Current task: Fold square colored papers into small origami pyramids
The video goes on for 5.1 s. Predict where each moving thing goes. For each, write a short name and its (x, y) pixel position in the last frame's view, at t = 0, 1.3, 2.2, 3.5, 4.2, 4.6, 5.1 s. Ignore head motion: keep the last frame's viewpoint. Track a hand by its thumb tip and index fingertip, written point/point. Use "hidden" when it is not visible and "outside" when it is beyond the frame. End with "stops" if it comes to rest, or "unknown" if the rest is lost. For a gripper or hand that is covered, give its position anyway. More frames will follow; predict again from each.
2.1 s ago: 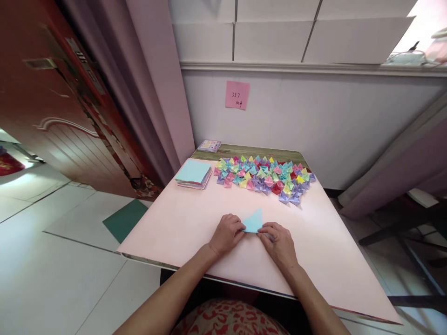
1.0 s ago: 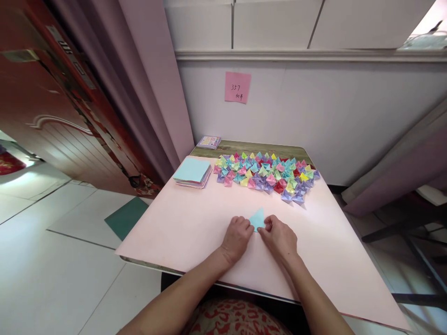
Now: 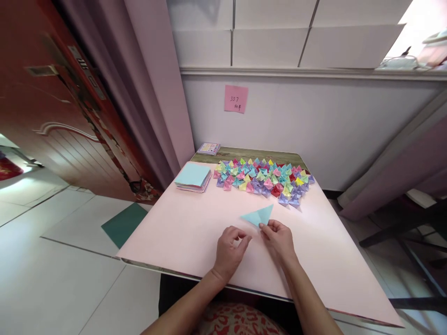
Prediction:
light blue origami paper: (258, 217) (251, 219) (256, 223) (252, 222) (247, 221) (250, 222) (240, 224)
left hand: (249, 236)/(249, 238) (255, 223)/(255, 222) (259, 226)/(259, 224) (259, 228)/(255, 217) (248, 228)/(253, 213) (248, 229)/(252, 212) (246, 226)/(248, 214)
right hand: (260, 223)/(262, 227) (254, 232)/(255, 227) (266, 231)/(265, 228) (261, 234)/(259, 229) (257, 229)/(252, 221) (256, 226)/(254, 224) (252, 233)/(247, 225)

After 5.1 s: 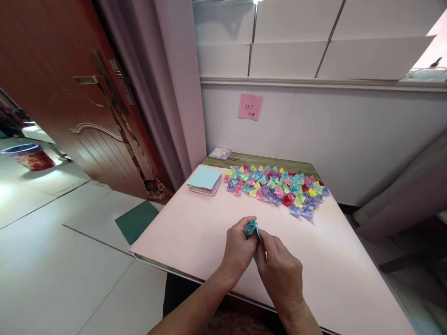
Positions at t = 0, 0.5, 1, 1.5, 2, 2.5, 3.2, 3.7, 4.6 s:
light blue origami paper: (252, 230) (256, 233) (263, 240) (256, 238) (258, 240) (262, 251) (267, 244) (268, 231) (267, 230)
left hand: (258, 233)/(260, 221) (254, 237)/(261, 220) (259, 237)/(266, 224) (259, 231)/(258, 220) (262, 233)/(258, 237) (264, 233)/(261, 239) (269, 239)/(264, 244) (272, 236)/(270, 236) (257, 219)/(258, 233)
right hand: (265, 240)/(259, 232) (266, 240)/(261, 228) (270, 237)/(266, 229) (271, 239)/(265, 228) (268, 237)/(268, 244) (272, 234)/(272, 242) (274, 235)/(272, 239) (281, 227)/(278, 230) (278, 231)/(278, 235)

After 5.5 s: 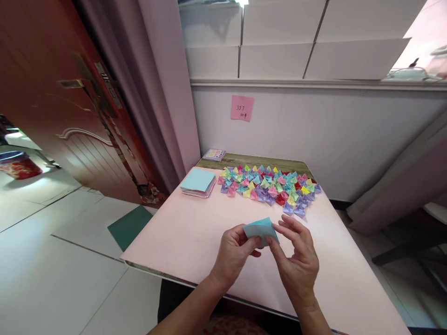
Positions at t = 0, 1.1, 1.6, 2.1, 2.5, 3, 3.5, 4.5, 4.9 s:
light blue origami paper: (261, 232) (257, 232) (259, 231) (259, 233) (259, 233) (259, 232) (260, 234) (266, 219) (271, 215)
left hand: (262, 237)/(263, 234) (258, 236)/(261, 230) (262, 238)/(261, 229) (253, 228)/(252, 237) (257, 232)/(257, 237) (264, 245)/(264, 243) (252, 229)/(253, 230) (261, 226)/(261, 230) (266, 217)/(261, 221)
right hand: (272, 237)/(274, 226) (268, 252)/(260, 245) (278, 244)/(277, 231) (265, 237)/(265, 239) (264, 238)/(264, 246) (266, 240)/(267, 250) (267, 235)/(266, 232) (273, 227)/(274, 228) (280, 220)/(281, 224)

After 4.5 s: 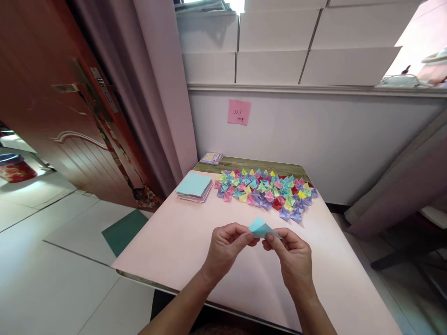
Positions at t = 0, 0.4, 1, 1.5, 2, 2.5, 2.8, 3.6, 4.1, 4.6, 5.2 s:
light blue origami paper: (261, 228) (265, 224) (260, 214) (251, 212) (254, 202) (255, 203) (252, 207) (254, 198) (253, 213) stops
left hand: (254, 235)/(254, 239) (260, 226)/(255, 230) (255, 209)/(246, 205) (247, 197)/(244, 195) (254, 195)/(252, 196) (256, 190)/(253, 195) (254, 192)/(249, 203) (252, 202)/(251, 215) (254, 200)/(253, 203) (249, 190)/(253, 202) (254, 193)/(254, 205)
right hand: (268, 236)/(268, 237) (275, 229)/(276, 232) (267, 218)/(271, 211) (254, 201)/(254, 209) (259, 197)/(258, 203) (261, 200)/(261, 207) (258, 202)/(258, 211) (260, 199)/(259, 204) (256, 210)/(254, 216) (258, 207)/(257, 215) (260, 208)/(258, 217)

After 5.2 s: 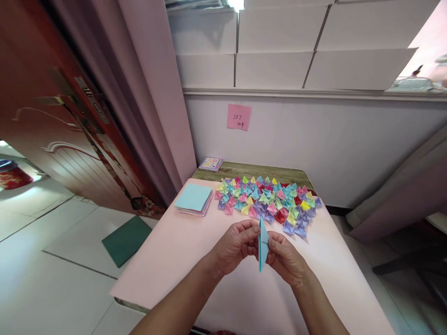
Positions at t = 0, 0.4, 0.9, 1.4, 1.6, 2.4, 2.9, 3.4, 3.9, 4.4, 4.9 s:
light blue origami paper: (263, 244) (258, 236) (258, 225) (266, 231) (265, 231) (262, 233) (259, 233) (262, 237) stops
left hand: (261, 227)/(261, 237) (267, 238)/(267, 234) (257, 234)/(265, 225) (260, 229)/(268, 224) (263, 231)/(267, 225) (264, 234)/(259, 240) (257, 225)/(253, 224) (259, 229)/(258, 230) (264, 241)/(260, 230) (264, 234)/(261, 238) (262, 230)/(259, 222)
right hand: (268, 240)/(265, 246) (265, 231)/(264, 226) (261, 234)/(262, 221) (272, 234)/(270, 225) (277, 233)/(270, 228) (267, 225)/(264, 225) (265, 227)/(263, 225) (269, 230)/(273, 232) (272, 243)/(268, 231) (271, 237)/(269, 239) (270, 234)/(272, 224)

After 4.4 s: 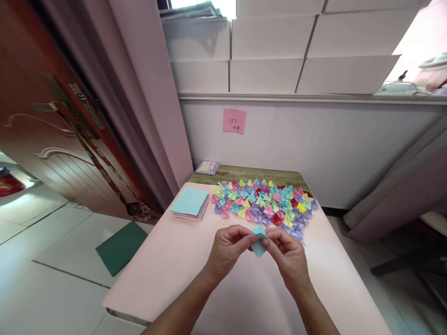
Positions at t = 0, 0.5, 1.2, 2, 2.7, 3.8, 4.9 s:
light blue origami paper: (258, 241) (257, 238) (257, 243) (257, 244) (252, 231) (257, 232) (257, 232)
left hand: (258, 237)/(256, 242) (256, 234)/(253, 226) (257, 236)/(257, 238) (256, 239)/(252, 241) (247, 230)/(245, 234) (256, 235)/(256, 235) (256, 233)/(256, 232)
right hand: (265, 241)/(264, 243) (264, 238)/(267, 228) (262, 236)/(262, 232) (258, 239)/(259, 245) (257, 236)/(254, 236) (263, 240)/(260, 235) (263, 237)/(265, 227)

